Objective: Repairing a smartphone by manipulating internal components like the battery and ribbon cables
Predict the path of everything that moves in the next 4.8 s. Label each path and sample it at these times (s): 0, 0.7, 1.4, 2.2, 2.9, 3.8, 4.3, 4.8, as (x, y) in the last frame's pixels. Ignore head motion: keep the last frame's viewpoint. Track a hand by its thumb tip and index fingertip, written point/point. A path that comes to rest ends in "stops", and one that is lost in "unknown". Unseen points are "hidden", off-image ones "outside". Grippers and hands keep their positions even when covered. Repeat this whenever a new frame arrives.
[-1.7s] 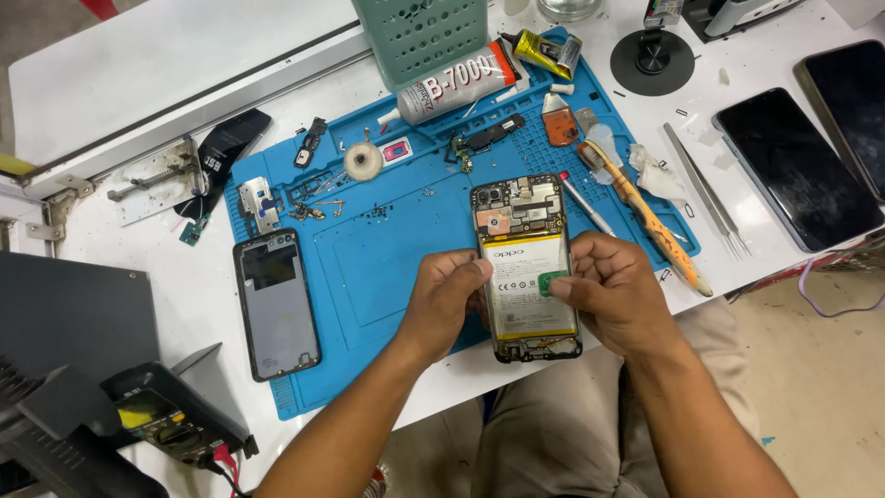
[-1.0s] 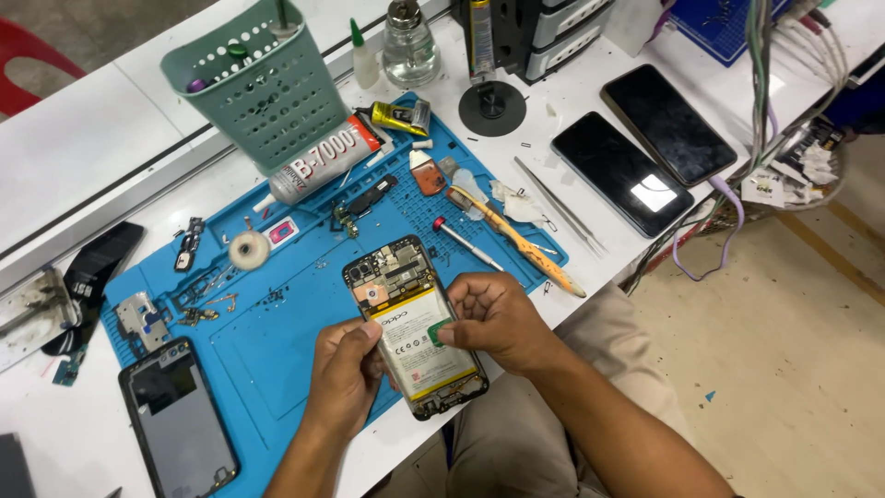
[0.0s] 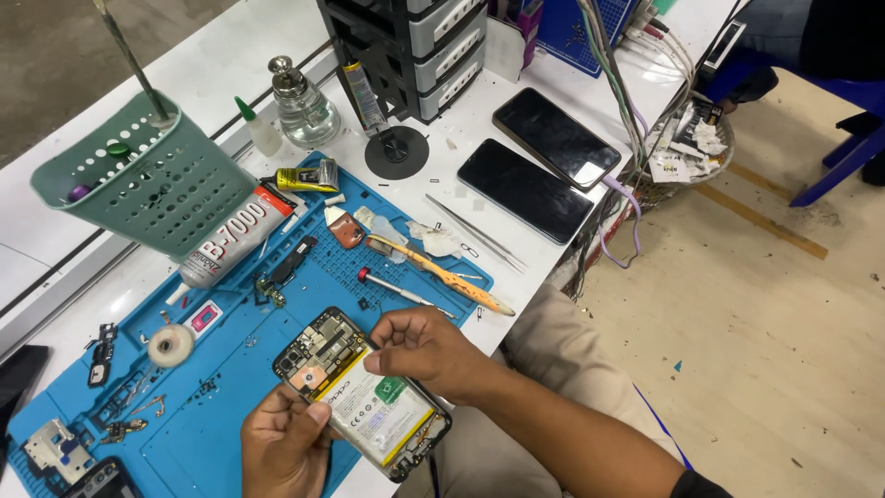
opened smartphone with exposed battery: (362, 394) (370, 397) (349, 396) (341, 389) (341, 357) (330, 370) (323, 368) (312, 353)
left hand: (321, 401)/(302, 422) (335, 414)/(328, 400) (305, 403)/(299, 391) (294, 404)/(288, 383) (331, 408)/(330, 384) (320, 419)/(306, 409) (306, 419)/(292, 410) (301, 421)/(286, 408)
right hand: (366, 362)/(379, 357) (368, 360)/(398, 359) (376, 379)/(376, 365) (383, 379)/(375, 374) (368, 374)/(365, 356) (397, 334)/(355, 347) (390, 351)/(371, 343) (396, 358)/(369, 331)

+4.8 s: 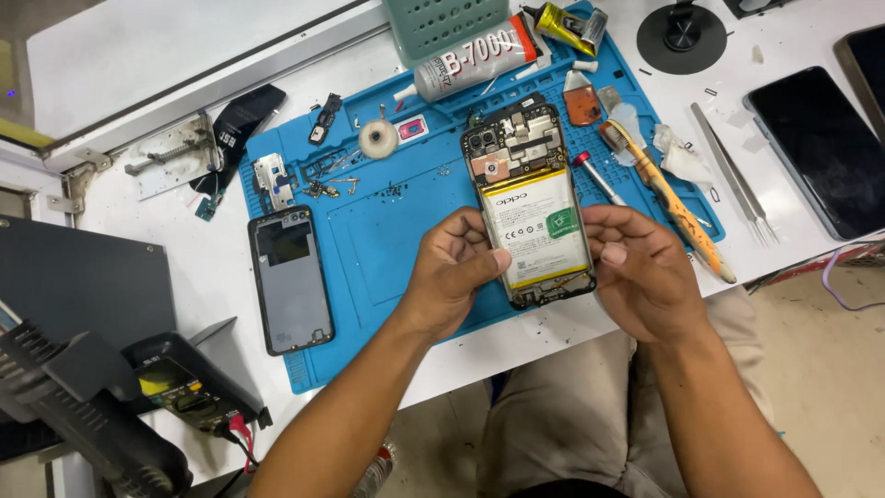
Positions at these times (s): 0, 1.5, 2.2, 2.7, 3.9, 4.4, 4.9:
opened smartphone with exposed battery: (528, 202) (513, 260) (506, 250) (509, 247) (500, 253) stops
left hand: (515, 254)/(501, 237) (503, 289)/(518, 221) (518, 290)/(498, 215) (555, 281)/(573, 253) (562, 238)/(558, 236) (551, 228)/(532, 230) (533, 231)/(528, 235)
right hand: (605, 251)/(583, 212) (534, 246)/(521, 246) (652, 264)/(657, 256) (631, 291)/(632, 291) (639, 301)/(634, 298) (642, 299)/(634, 300) (634, 299)/(626, 297)

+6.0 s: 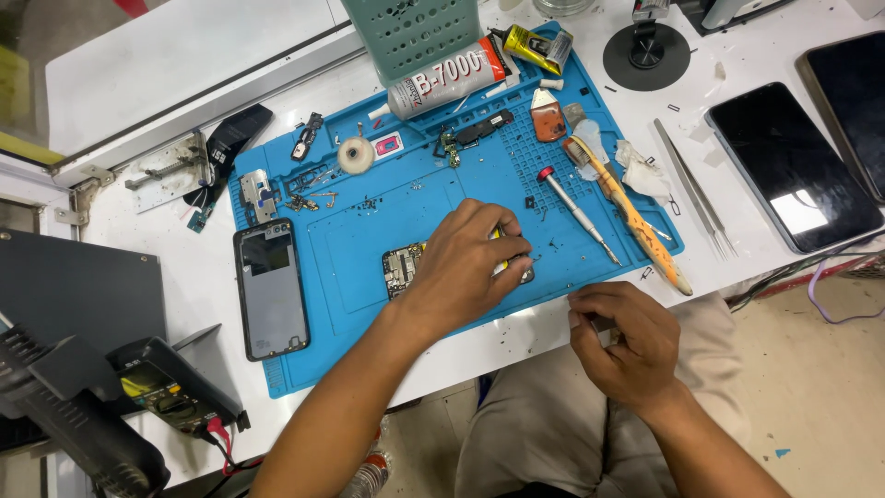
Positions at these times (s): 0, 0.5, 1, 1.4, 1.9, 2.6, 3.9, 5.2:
small black circuit board: hidden hidden hidden hidden hidden hidden (534, 217) (518, 245)
left hand: (530, 265)/(528, 251) (511, 251)/(511, 256) (486, 270)/(488, 264) (486, 271)/(488, 262) (486, 274)/(487, 265) (493, 258)/(487, 260) (483, 262)/(487, 256) (487, 259)/(496, 257)
right hand: (577, 307)/(576, 307) (579, 309)/(577, 307) (575, 306)/(573, 304) (578, 308)/(571, 306) (559, 304)/(556, 307) (379, 251)/(366, 245) (535, 225)/(531, 208) (521, 246)/(523, 227)

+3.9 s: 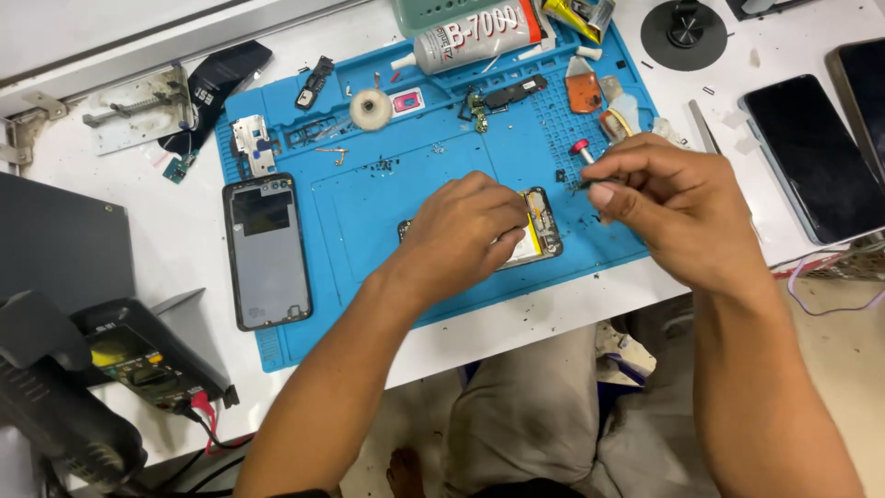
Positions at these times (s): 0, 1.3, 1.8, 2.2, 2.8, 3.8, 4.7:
small black circuit board: (590, 184) (555, 217) (553, 219) (551, 224) (555, 226) (578, 236) (562, 222)
right hand: (591, 193)/(587, 174) (559, 218)/(562, 198) (561, 219)/(556, 203) (560, 216)/(553, 207) (560, 214)/(559, 208) (594, 240)/(573, 228) (577, 223)/(570, 203)

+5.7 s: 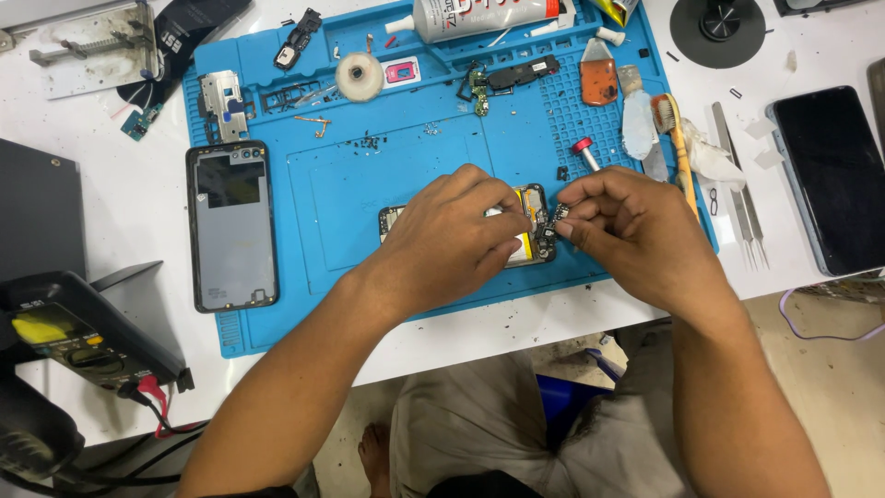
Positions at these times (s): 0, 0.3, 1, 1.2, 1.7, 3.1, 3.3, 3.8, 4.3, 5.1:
left hand: (507, 234)/(517, 233) (506, 235)/(517, 234) (507, 232)/(515, 236) (508, 234)/(516, 235) (512, 243)/(525, 233) (534, 244)/(523, 232) stops
right hand: (566, 227)/(561, 203) (564, 226)/(564, 200) (562, 228)/(558, 203) (562, 229)/(558, 202) (561, 227)/(552, 205) (558, 226)/(550, 208) (558, 226)/(550, 207) (561, 226)/(554, 207) (559, 226)/(549, 208) (561, 227)/(543, 212)

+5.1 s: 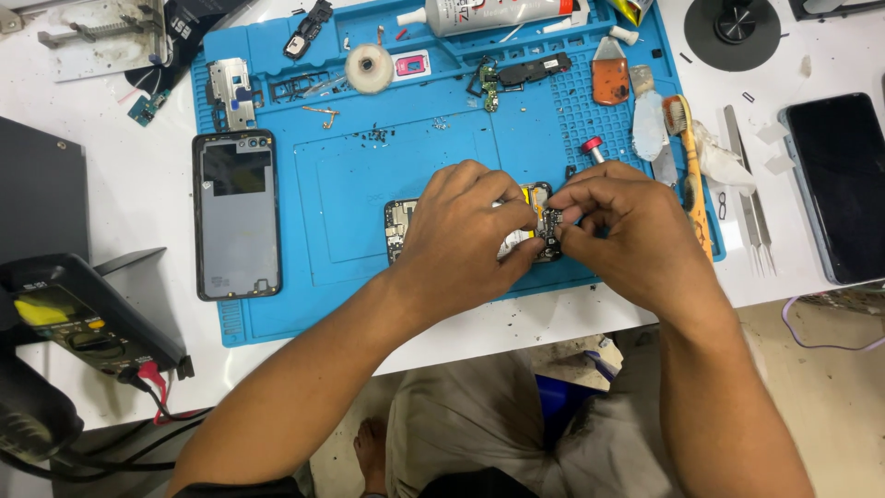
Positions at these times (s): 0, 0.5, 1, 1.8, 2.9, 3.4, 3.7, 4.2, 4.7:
right hand: (567, 226)/(551, 210) (552, 230)/(548, 209) (548, 230)/(548, 209) (549, 232)/(548, 212) (555, 242)/(553, 218) (554, 237)/(554, 218) (557, 227)/(550, 213) stops

